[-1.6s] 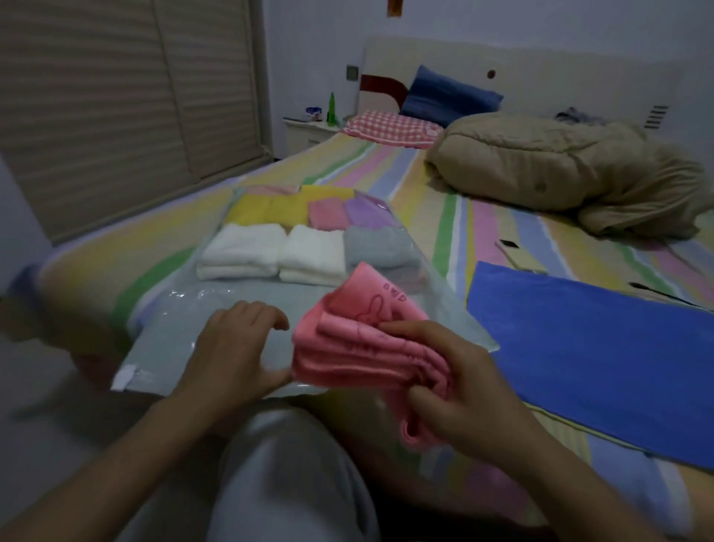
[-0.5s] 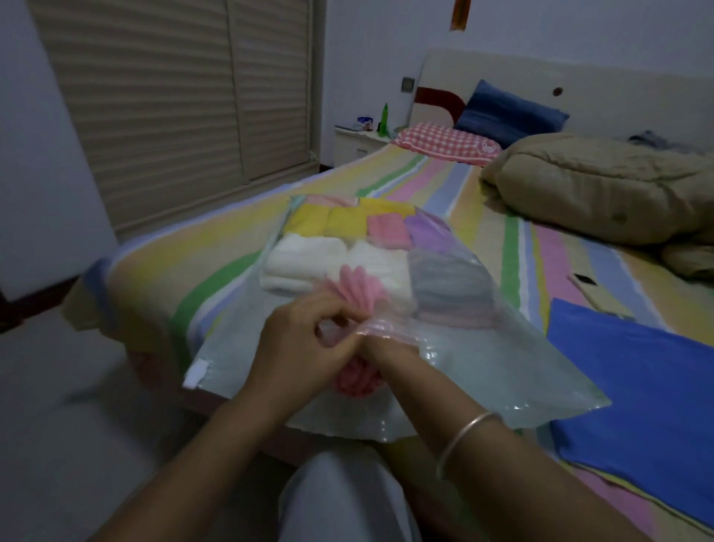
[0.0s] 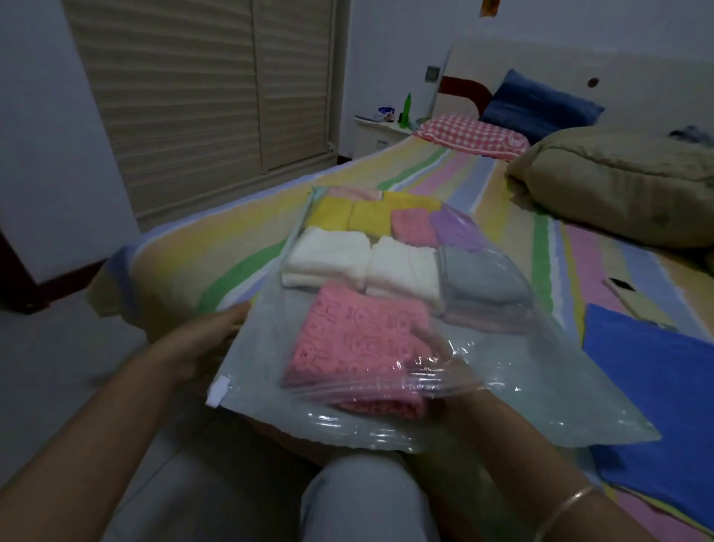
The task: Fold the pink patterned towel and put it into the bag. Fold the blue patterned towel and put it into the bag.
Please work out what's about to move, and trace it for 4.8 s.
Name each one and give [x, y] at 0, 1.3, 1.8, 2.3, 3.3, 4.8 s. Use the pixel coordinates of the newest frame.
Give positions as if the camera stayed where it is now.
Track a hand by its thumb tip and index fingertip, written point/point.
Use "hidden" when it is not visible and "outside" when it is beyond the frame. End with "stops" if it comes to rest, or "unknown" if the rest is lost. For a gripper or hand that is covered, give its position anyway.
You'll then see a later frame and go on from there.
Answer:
pink patterned towel: [359, 349] [332, 338] [374, 279] stops
clear zip bag of towels: [396, 313] [399, 313] [390, 313] [402, 291] [426, 263] [426, 263]
blue patterned towel: [658, 402] [658, 402] [658, 402] [658, 402] [658, 402] outside
left hand: [259, 307]/[268, 331] [290, 321]/[295, 346] [307, 297]/[281, 315] [338, 269]/[333, 247] [505, 318]/[501, 295] outside/[696, 435]
right hand: [389, 332]/[379, 343] [381, 365]/[377, 343] [488, 297]/[492, 269] [483, 267]/[506, 247] [560, 342]/[554, 320] outside

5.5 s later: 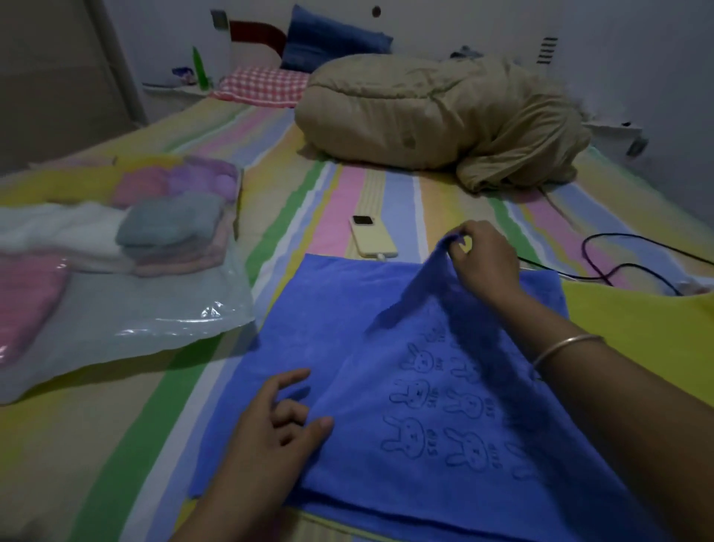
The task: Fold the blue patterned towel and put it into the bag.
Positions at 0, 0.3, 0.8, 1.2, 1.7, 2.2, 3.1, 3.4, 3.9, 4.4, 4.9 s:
blue patterned towel: [418, 386] [380, 392] [381, 385] [397, 400] [397, 400] [402, 394] [410, 446] [412, 461] [400, 386] [400, 381] [394, 382]
left hand: [325, 424]/[315, 378] [236, 448]/[226, 397] [230, 446]/[213, 404] [272, 432]/[274, 384] [450, 529]/[440, 466] [437, 525]/[433, 465] outside/[280, 498] [319, 422]/[319, 396] [355, 289]/[353, 279] [341, 291]/[330, 285] [333, 273]/[327, 268]
right hand: [456, 238]/[452, 235] [354, 222]/[356, 223] [333, 245]/[331, 244] [424, 347]/[430, 309] outside/[560, 508] outside/[583, 504] outside [581, 421]/[547, 425] [476, 298]/[481, 303] [474, 297]/[489, 308] [467, 293]/[491, 299]

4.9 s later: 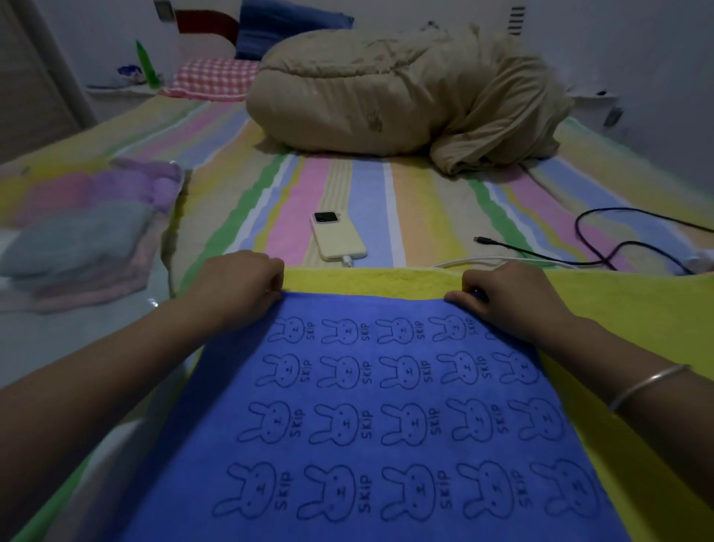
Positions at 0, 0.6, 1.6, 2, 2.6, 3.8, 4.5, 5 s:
clear zip bag of towels: [76, 268] [76, 268] [76, 268] [76, 268] [76, 268] [76, 268] [76, 268] [86, 286]
blue patterned towel: [368, 413] [373, 451] outside outside outside outside outside outside
left hand: [286, 285]/[278, 280] [269, 301]/[273, 285] outside outside outside/[294, 536] outside outside outside
right hand: [448, 296]/[477, 300] [478, 317]/[483, 297] outside outside outside outside outside outside

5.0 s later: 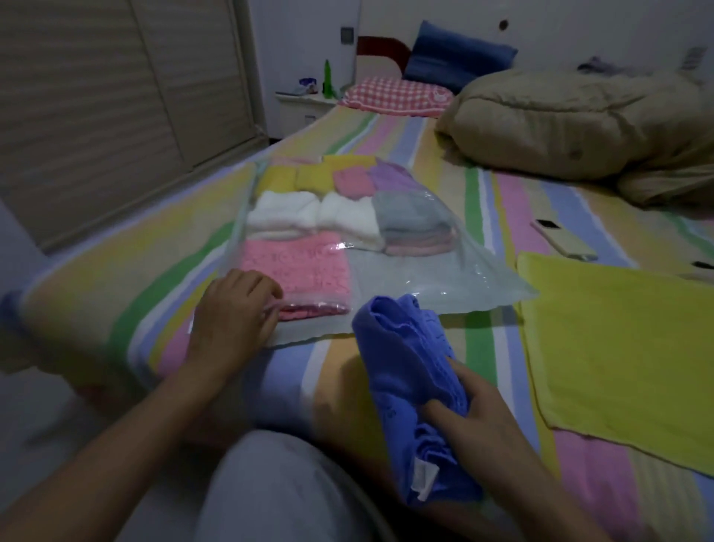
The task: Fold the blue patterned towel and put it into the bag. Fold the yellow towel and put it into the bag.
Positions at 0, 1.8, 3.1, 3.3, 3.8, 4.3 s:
clear zip bag of towels: [346, 246] [324, 236] outside stops
blue patterned towel: [411, 386] [300, 263] hidden hidden hidden hidden
light yellow towel: [625, 352] [625, 352] [625, 352] [700, 385] outside [693, 373]
left hand: [276, 309]/[274, 298] [270, 289]/[263, 294] outside/[686, 396] outside/[691, 394] outside/[703, 395] [680, 370]/[684, 367]
right hand: [417, 406]/[404, 376] [265, 291]/[266, 264] outside outside outside outside

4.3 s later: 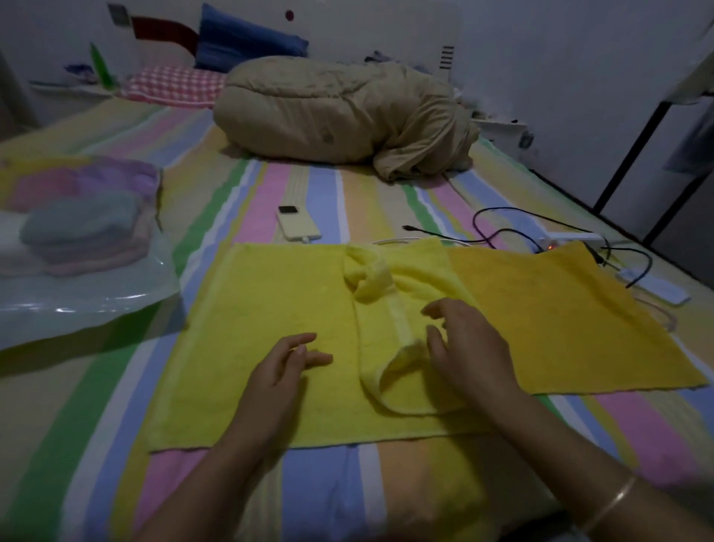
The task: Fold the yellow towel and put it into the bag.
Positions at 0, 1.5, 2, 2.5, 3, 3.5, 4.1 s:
light yellow towel: [324, 341] [339, 346] [305, 339] [288, 336] [312, 342] [312, 342] [317, 332]
left hand: [304, 342]/[317, 337] [312, 354]/[288, 327] [216, 379]/[206, 330] [148, 393]/[188, 349] [216, 330]/[215, 331] [217, 317]/[206, 290] [262, 432]/[279, 412]
right hand: [429, 323]/[422, 310] [374, 262]/[368, 255] [261, 218]/[271, 223] [234, 239]/[242, 240] [312, 293]/[320, 267] [399, 413]/[386, 358] [441, 421]/[414, 402]

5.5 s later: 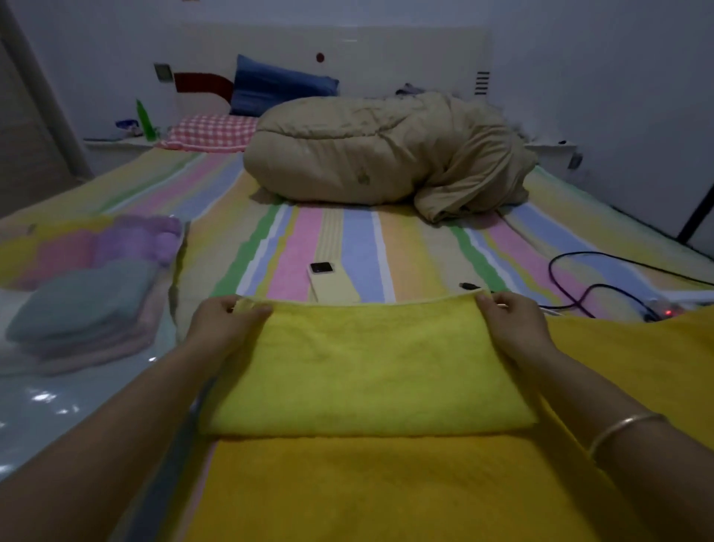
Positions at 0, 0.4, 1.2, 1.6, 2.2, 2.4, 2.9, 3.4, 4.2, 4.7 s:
clear zip bag of towels: [78, 324] [78, 324] [78, 324] [78, 324] [78, 324] [78, 324] [78, 324] [78, 324] outside outside
light yellow towel: [368, 367] [371, 370] [375, 366] [312, 344] [296, 362] [303, 360] [260, 341] [279, 344] [261, 487] [256, 467]
left hand: [271, 303]/[262, 309] [274, 302]/[262, 302] [399, 378]/[374, 329] [257, 304]/[288, 330] [243, 342]/[243, 293] [254, 336]/[259, 285] [218, 356]/[254, 330] outside/[5, 464] outside outside
right hand: [479, 288]/[478, 303] [469, 302]/[477, 311] [485, 365]/[502, 380] [312, 335]/[315, 305] [324, 346]/[361, 335] [315, 353]/[363, 319] [276, 337]/[285, 328] [259, 372]/[272, 362] [237, 517]/[270, 474] [192, 540]/[264, 479]

